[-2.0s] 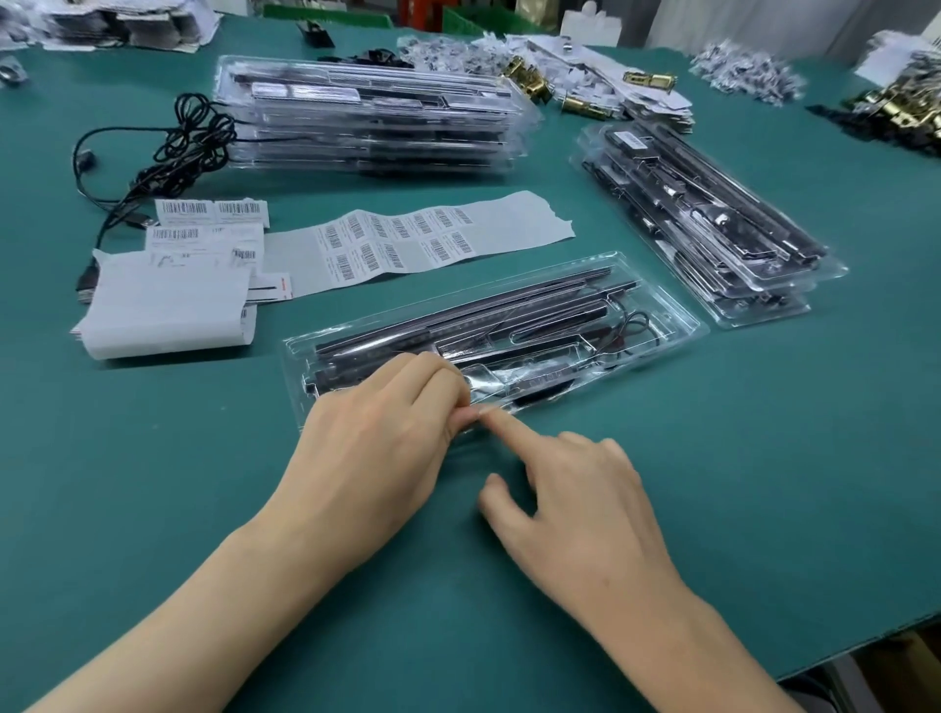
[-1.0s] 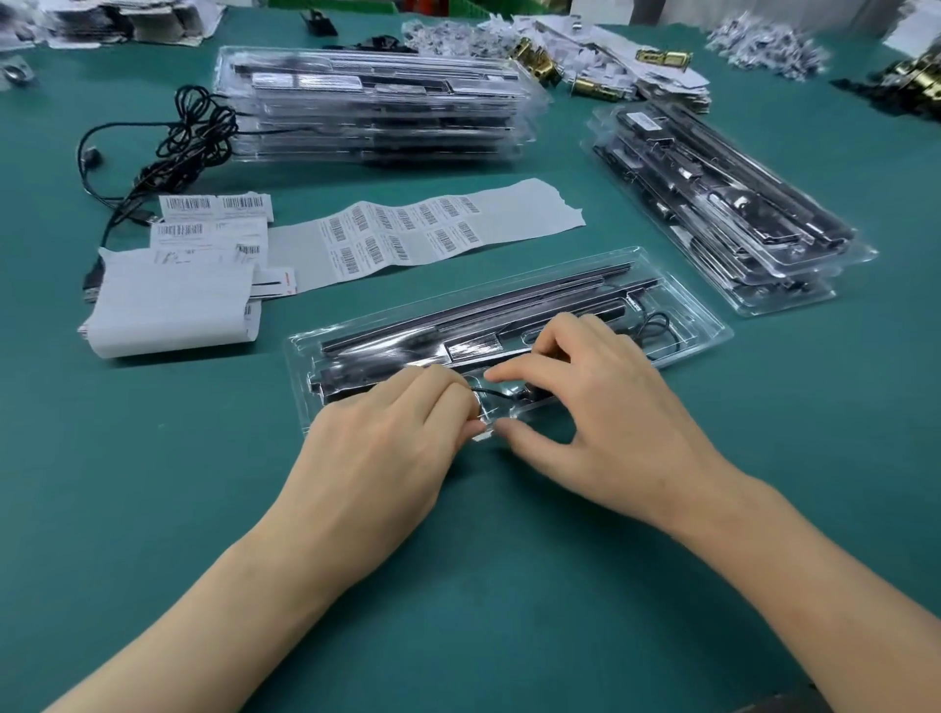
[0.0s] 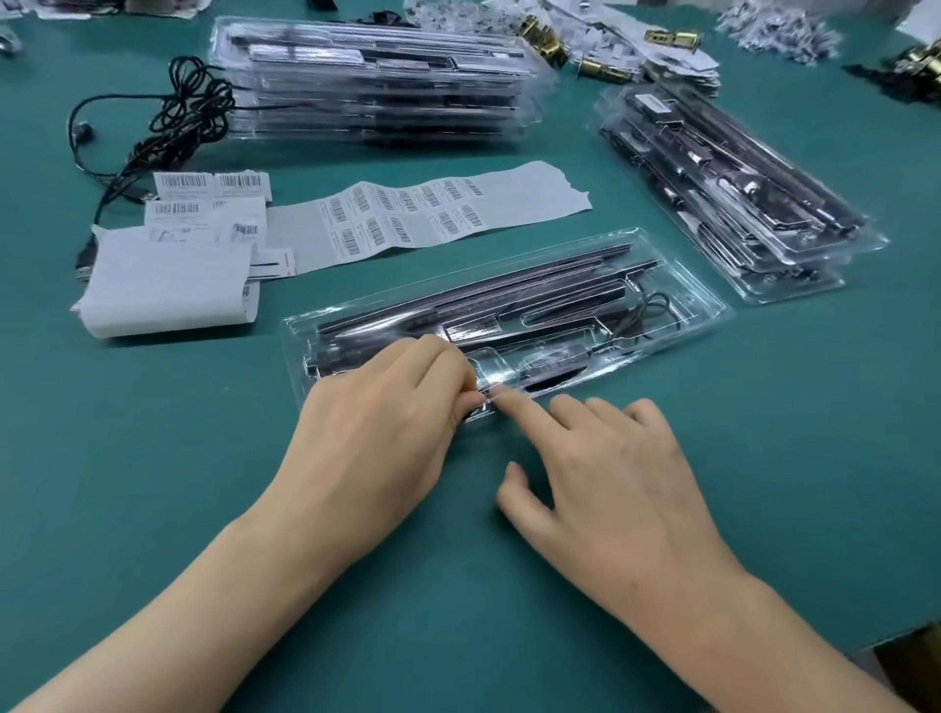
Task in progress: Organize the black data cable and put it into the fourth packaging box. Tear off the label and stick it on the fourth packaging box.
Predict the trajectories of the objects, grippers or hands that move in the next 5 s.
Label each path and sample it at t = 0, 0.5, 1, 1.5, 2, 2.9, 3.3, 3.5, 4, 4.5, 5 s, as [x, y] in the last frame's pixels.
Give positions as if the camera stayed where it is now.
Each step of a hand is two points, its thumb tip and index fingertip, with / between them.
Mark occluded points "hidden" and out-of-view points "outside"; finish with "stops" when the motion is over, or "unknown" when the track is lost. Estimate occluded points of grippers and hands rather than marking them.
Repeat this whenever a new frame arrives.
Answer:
clear blister package with black light bars and cable: [504, 326] [512, 329] [523, 333] [523, 337] [524, 338] [523, 337] [533, 327] [533, 327] [513, 342] stops
small white product card: [269, 263] [269, 263] [269, 263] [269, 263] [274, 245] [287, 205] [484, 358] [517, 412] [475, 518] [473, 479] [484, 477]
left hand: [470, 376]/[450, 391] [471, 422]/[462, 417] [427, 461]/[444, 399] [376, 459]/[391, 398] [336, 297]/[349, 293] [319, 168]/[301, 157] [518, 296]/[496, 292] [470, 389]/[452, 350] [425, 413]/[413, 423] [415, 399]/[406, 412] [413, 399]/[404, 411]
right hand: [521, 465]/[509, 402] [534, 422]/[527, 379] [502, 414]/[499, 376] [499, 418]/[490, 364] [491, 426]/[460, 383] [511, 388]/[498, 372] [485, 353]/[483, 373] [530, 397]/[516, 434] [482, 487]/[475, 550] [479, 469]/[464, 516] [488, 476]/[478, 517]

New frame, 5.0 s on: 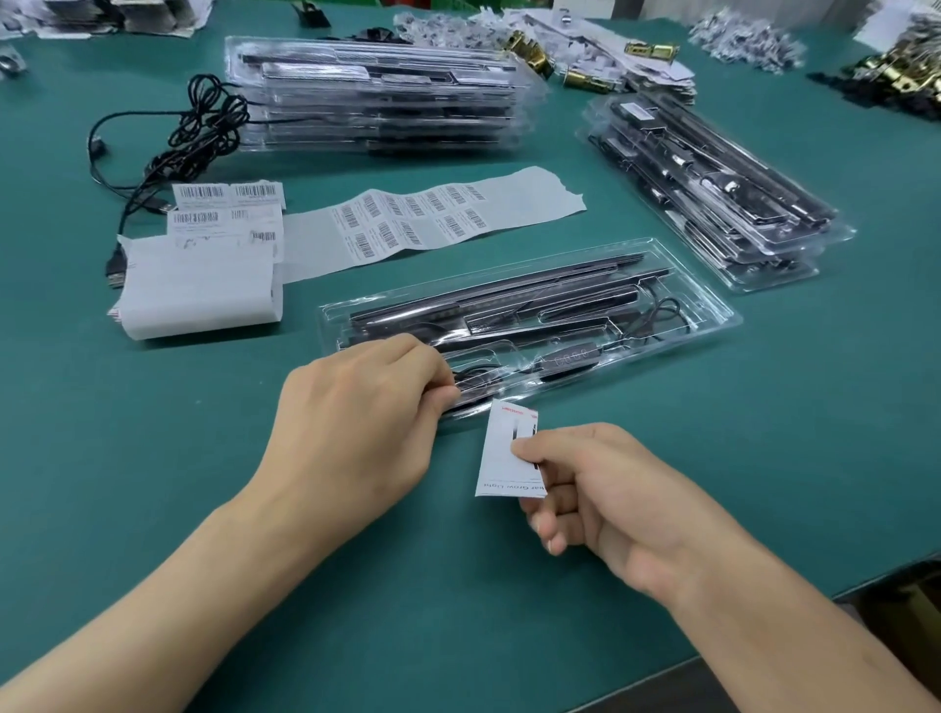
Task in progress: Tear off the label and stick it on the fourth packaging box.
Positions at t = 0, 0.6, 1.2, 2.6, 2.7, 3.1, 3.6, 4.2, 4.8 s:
clear blister package with black light bars and cable: [529, 328] [529, 327] [523, 322] [515, 312] [515, 312] [514, 312] [510, 312] [509, 309] [501, 303]
small white product card: [510, 450] [485, 416] [468, 406] [460, 375] [461, 374] [465, 373] [468, 370] [463, 371] [454, 357]
left hand: [441, 383]/[434, 394] [443, 389]/[435, 401] [465, 449]/[447, 385] [384, 416]/[366, 419] [378, 401]/[360, 412] [379, 403]/[361, 416] [386, 413]/[372, 424] [379, 405]/[361, 418] [376, 399]/[358, 412]
right hand: [511, 452]/[508, 485] [491, 407]/[472, 430] [480, 430]/[470, 418] [446, 411]/[425, 439] [449, 411]/[426, 432] [436, 399]/[409, 420] [453, 399]/[445, 428] [475, 433]/[464, 398] [480, 456]/[447, 388]

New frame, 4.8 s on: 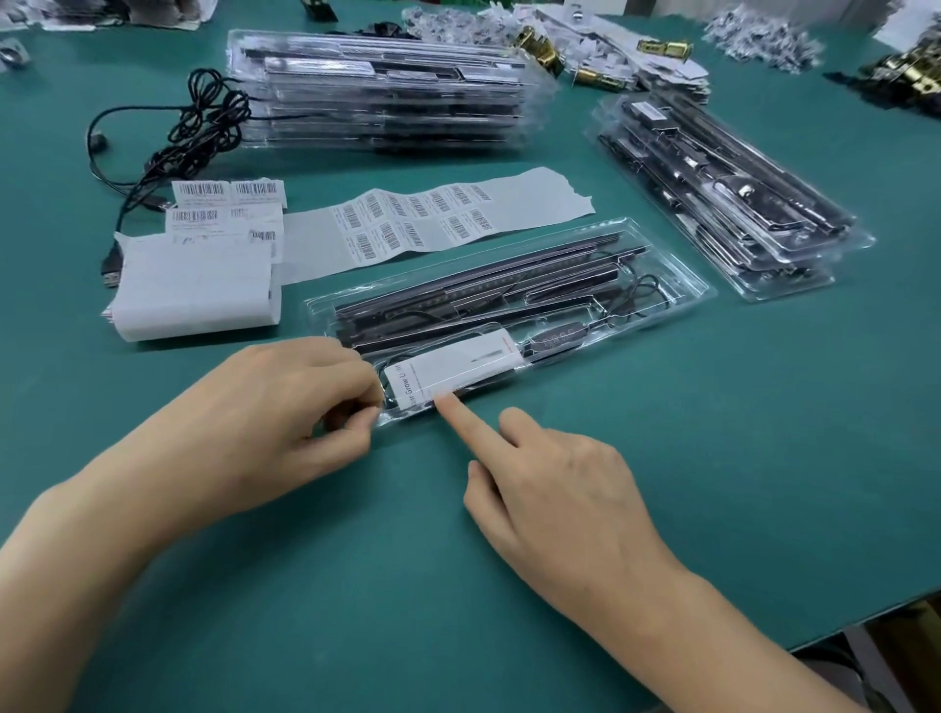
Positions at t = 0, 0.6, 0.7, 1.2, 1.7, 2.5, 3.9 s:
clear blister package with black light bars and cable: [504, 313] [499, 311] [499, 311] [490, 304] [477, 299] [472, 302] [475, 307]
small white product card: [454, 368] [448, 369] [447, 369] [439, 358] [439, 350] [443, 363] [453, 369]
left hand: [372, 410]/[353, 423] [366, 405]/[348, 420] [365, 402]/[348, 417] [362, 399]/[344, 414] [365, 398]/[348, 413] [443, 423]/[448, 347] [440, 420]/[460, 358]
right hand: [480, 469]/[447, 398] [512, 445]/[481, 391] [512, 446]/[481, 393] [507, 454]/[455, 371] [478, 392]/[437, 361] [498, 391]/[462, 397] [499, 387]/[452, 395]

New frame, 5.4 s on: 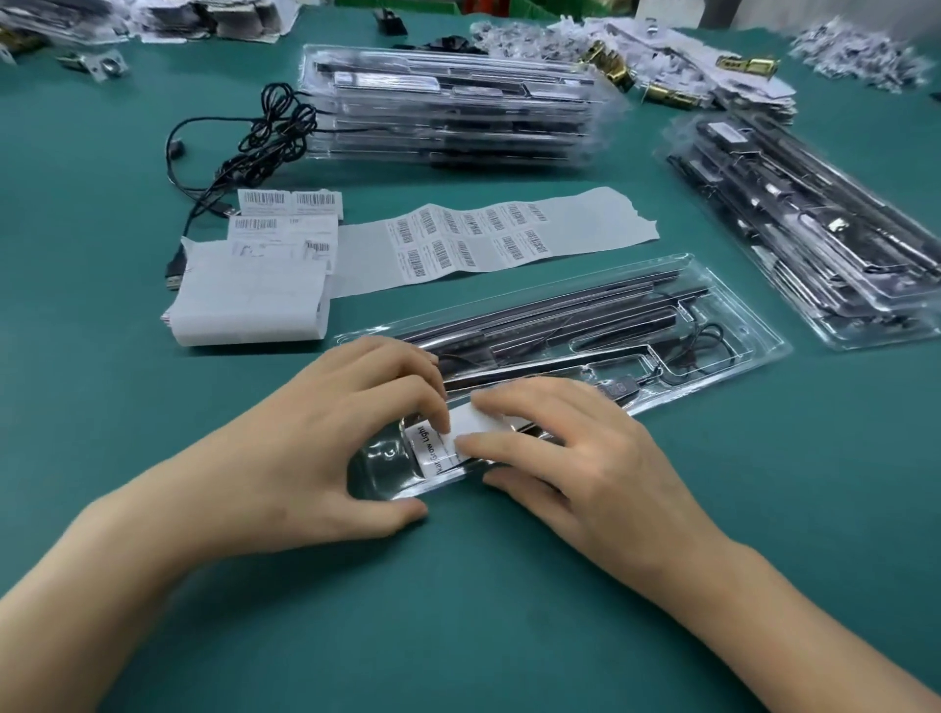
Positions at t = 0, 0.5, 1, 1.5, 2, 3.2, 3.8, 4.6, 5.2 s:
clear blister package with black light bars and cable: [556, 360] [555, 363] [553, 360] [562, 329] [561, 326] [581, 386] [563, 380] [569, 387] [569, 387]
small white product card: [470, 432] [468, 428] [455, 435] [449, 382] hidden [715, 378] [691, 392] hidden hidden
white strip of barcode labels: [470, 240] [470, 240] [470, 240] [470, 240] [470, 240] [470, 240] [470, 240] [500, 232] [494, 228]
left hand: [429, 514]/[445, 441] [376, 490]/[399, 459] [372, 479]/[386, 461] [388, 402]/[384, 395] [347, 343]/[322, 271] [489, 395]/[474, 310] [516, 452]/[535, 361] [553, 219]/[528, 169] [534, 157]/[537, 133]
right hand: [496, 454]/[481, 434] [468, 480]/[433, 443] [467, 477]/[451, 422] [463, 401]/[465, 374] [492, 336]/[518, 305] [694, 367]/[690, 365] [718, 414]/[712, 455] [564, 275]/[565, 284] [581, 245]/[578, 269]

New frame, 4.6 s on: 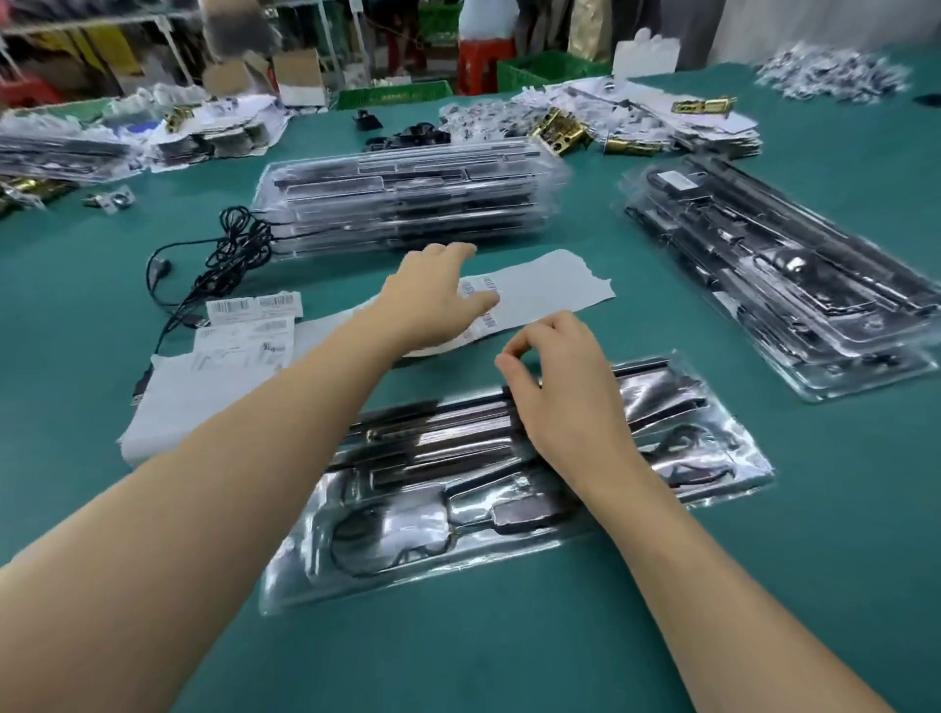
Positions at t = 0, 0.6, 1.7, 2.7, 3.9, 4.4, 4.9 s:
white strip of barcode labels: [448, 312] [439, 309] [457, 328] [455, 331] [442, 335] [435, 351] [435, 351]
small white barcode sticker: hidden hidden hidden hidden [358, 262] [384, 348] [407, 451]
left hand: [496, 295]/[471, 248] [467, 241]/[469, 218] [470, 328]/[461, 295] [442, 317]/[447, 313] [342, 270]/[354, 269] [329, 362]/[331, 379] [326, 443]/[342, 446]
right hand: [501, 355]/[505, 363] [506, 328]/[508, 351] [496, 322]/[483, 317] [496, 323]/[472, 334] [531, 310]/[510, 315] [440, 329]/[418, 425] [433, 410]/[458, 449]

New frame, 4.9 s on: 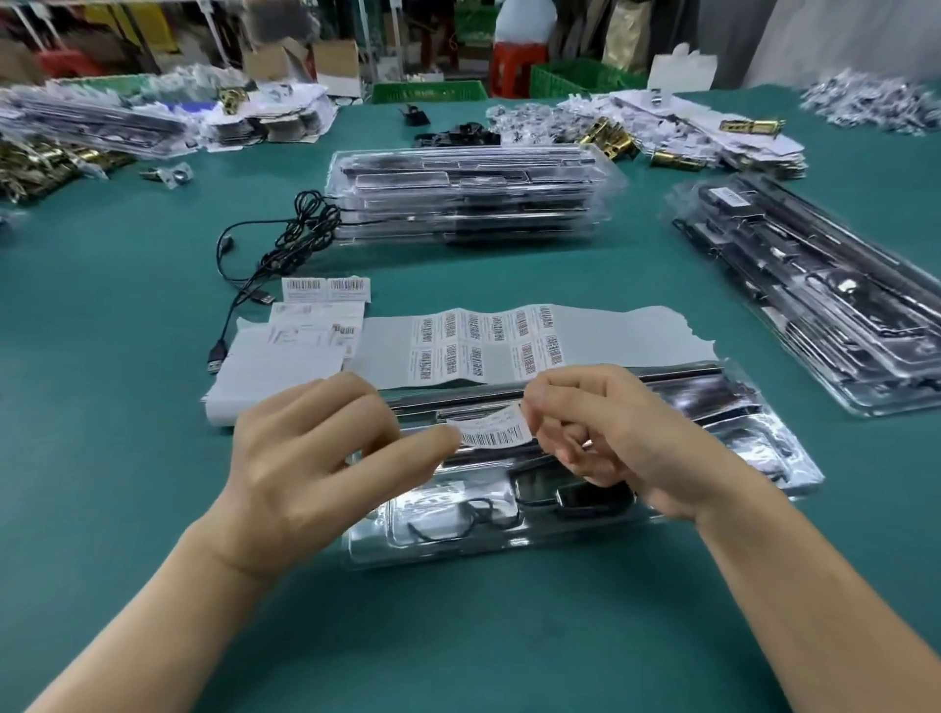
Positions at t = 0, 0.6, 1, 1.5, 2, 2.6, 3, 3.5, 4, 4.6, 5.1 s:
small white product card: hidden hidden hidden hidden hidden [671, 481] [671, 481] [671, 481] [671, 481] [692, 498] [709, 512]
small white barcode sticker: [493, 429] [526, 510] [479, 533] [472, 419] [447, 417] [441, 503] [445, 503] [443, 505] [438, 509] [440, 512] [448, 507]
left hand: [414, 416]/[433, 420] [485, 452]/[474, 407] [478, 466]/[463, 395] [445, 428]/[443, 434] [425, 414]/[421, 434] [414, 484]/[405, 515] [413, 487]/[407, 517] [412, 488]/[405, 514] [421, 524]/[451, 499] [439, 575]/[451, 425] [449, 568]/[461, 452]
right hand: [520, 393]/[539, 431] [494, 440]/[484, 472] [484, 493]/[495, 501] [497, 393]/[504, 407] [471, 394]/[482, 410] [476, 478]/[489, 505] [478, 477]/[494, 504] [477, 479]/[491, 508] [469, 521]/[471, 480] [557, 442]/[572, 406] [576, 450]/[583, 387]

